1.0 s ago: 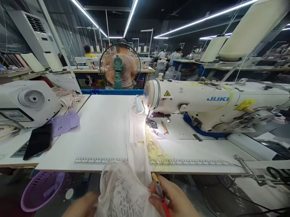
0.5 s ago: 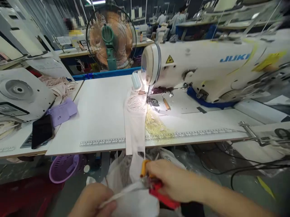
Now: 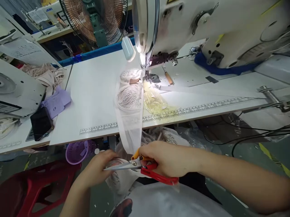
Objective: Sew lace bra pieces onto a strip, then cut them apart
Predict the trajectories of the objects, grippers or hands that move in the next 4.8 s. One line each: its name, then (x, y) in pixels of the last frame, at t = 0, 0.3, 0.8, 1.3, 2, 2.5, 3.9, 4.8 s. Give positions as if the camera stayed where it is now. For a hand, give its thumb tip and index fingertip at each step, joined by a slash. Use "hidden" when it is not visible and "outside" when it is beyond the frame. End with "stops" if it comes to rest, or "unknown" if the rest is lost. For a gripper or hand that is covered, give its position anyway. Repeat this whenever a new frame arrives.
scissors with red and orange handles: (141, 165) (141, 147) (141, 140) (137, 144) (155, 137) (167, 177) (202, 151) (175, 158)
pale pink lace bra piece: (123, 176) (137, 170) (145, 166) (142, 168) (141, 172) (141, 175) (156, 164) (148, 168)
left hand: (118, 164)/(121, 164) (139, 161)/(139, 161) (144, 160)/(137, 164) (141, 159)/(136, 161) (137, 160)/(137, 161) (139, 162)/(136, 167) (135, 157)/(138, 158) (130, 158)/(131, 160)
right hand: (153, 167)/(150, 164) (151, 154)/(153, 150) (151, 148)/(152, 144) (148, 149)/(148, 146) (150, 158)/(157, 147) (164, 190)/(175, 182) (182, 151)/(186, 151) (169, 161)/(182, 160)

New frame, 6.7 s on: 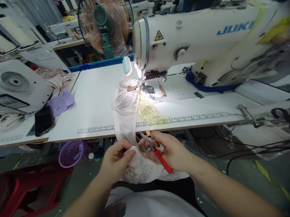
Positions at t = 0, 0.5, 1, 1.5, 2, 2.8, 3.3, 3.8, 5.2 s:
scissors with red and orange handles: (154, 149) (151, 162) (148, 165) (179, 110) (178, 107) stops
pale pink lace bra piece: (138, 166) (131, 162) (129, 164) (129, 151) (130, 151) (125, 154) (130, 154) (132, 157) (133, 186)
left hand: (133, 151)/(132, 153) (119, 147)/(118, 145) (115, 149)/(116, 146) (112, 139)/(113, 138) (114, 143)/(116, 142) (104, 159)/(106, 157) (113, 160)/(117, 154) (112, 159)/(119, 157) (107, 213)/outside
right hand: (143, 157)/(148, 151) (144, 164)/(147, 161) (150, 167)/(157, 167) (178, 118)/(193, 118) (139, 161)/(137, 145) (139, 160)/(142, 160) (142, 166)/(141, 162) (149, 164)/(149, 166) (159, 200)/(161, 210)

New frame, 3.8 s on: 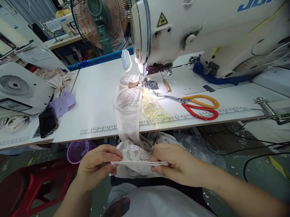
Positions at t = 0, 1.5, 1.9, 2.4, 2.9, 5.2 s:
pale pink lace bra piece: (136, 159) (138, 188) (142, 190) (141, 174) (135, 169) (146, 185)
left hand: (114, 162)/(122, 161) outside outside (123, 185)/(126, 196) (113, 181)/(119, 190) (127, 173)/(125, 176)
right hand: (154, 167)/(154, 168) (166, 204)/(168, 212) (173, 208)/outside (159, 198)/(159, 183) (154, 177)/(158, 181) (162, 184)/(165, 188)

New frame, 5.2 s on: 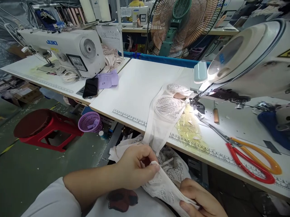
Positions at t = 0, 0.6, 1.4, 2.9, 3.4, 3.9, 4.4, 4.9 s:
pale pink lace bra piece: (167, 188) (168, 176) (166, 163) (166, 153) (162, 187) (176, 202) (178, 179) (179, 171)
left hand: (158, 167)/(153, 167) (155, 160)/(153, 161) (144, 153)/(148, 155) (168, 179)/(184, 176) (152, 184)/(158, 187) (166, 186)/(173, 187) (173, 169)/(173, 168) (175, 166)/(178, 167)
right hand: (181, 199)/(179, 203) (184, 193)/(178, 188) (189, 175)/(182, 174) (182, 177)/(183, 170) outside (191, 205)/(182, 199) (190, 177)/(186, 183) (187, 168)/(186, 175)

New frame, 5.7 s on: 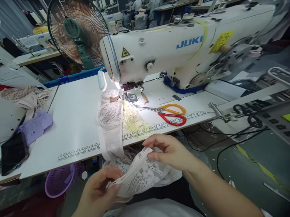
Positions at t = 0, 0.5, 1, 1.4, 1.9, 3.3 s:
pale pink lace bra piece: (137, 176) (141, 181) (141, 177) (138, 177) (134, 179) (130, 203)
left hand: (119, 182)/(119, 182) (122, 184)/(118, 184) (120, 179)/(115, 179) (119, 178)/(114, 178) (115, 181)/(111, 179) (109, 195)/(123, 184)
right hand: (147, 157)/(144, 147) (148, 157)/(147, 153) (146, 149)/(141, 148) (142, 149)/(138, 146) (137, 147)/(137, 140) (142, 185)/(136, 187)

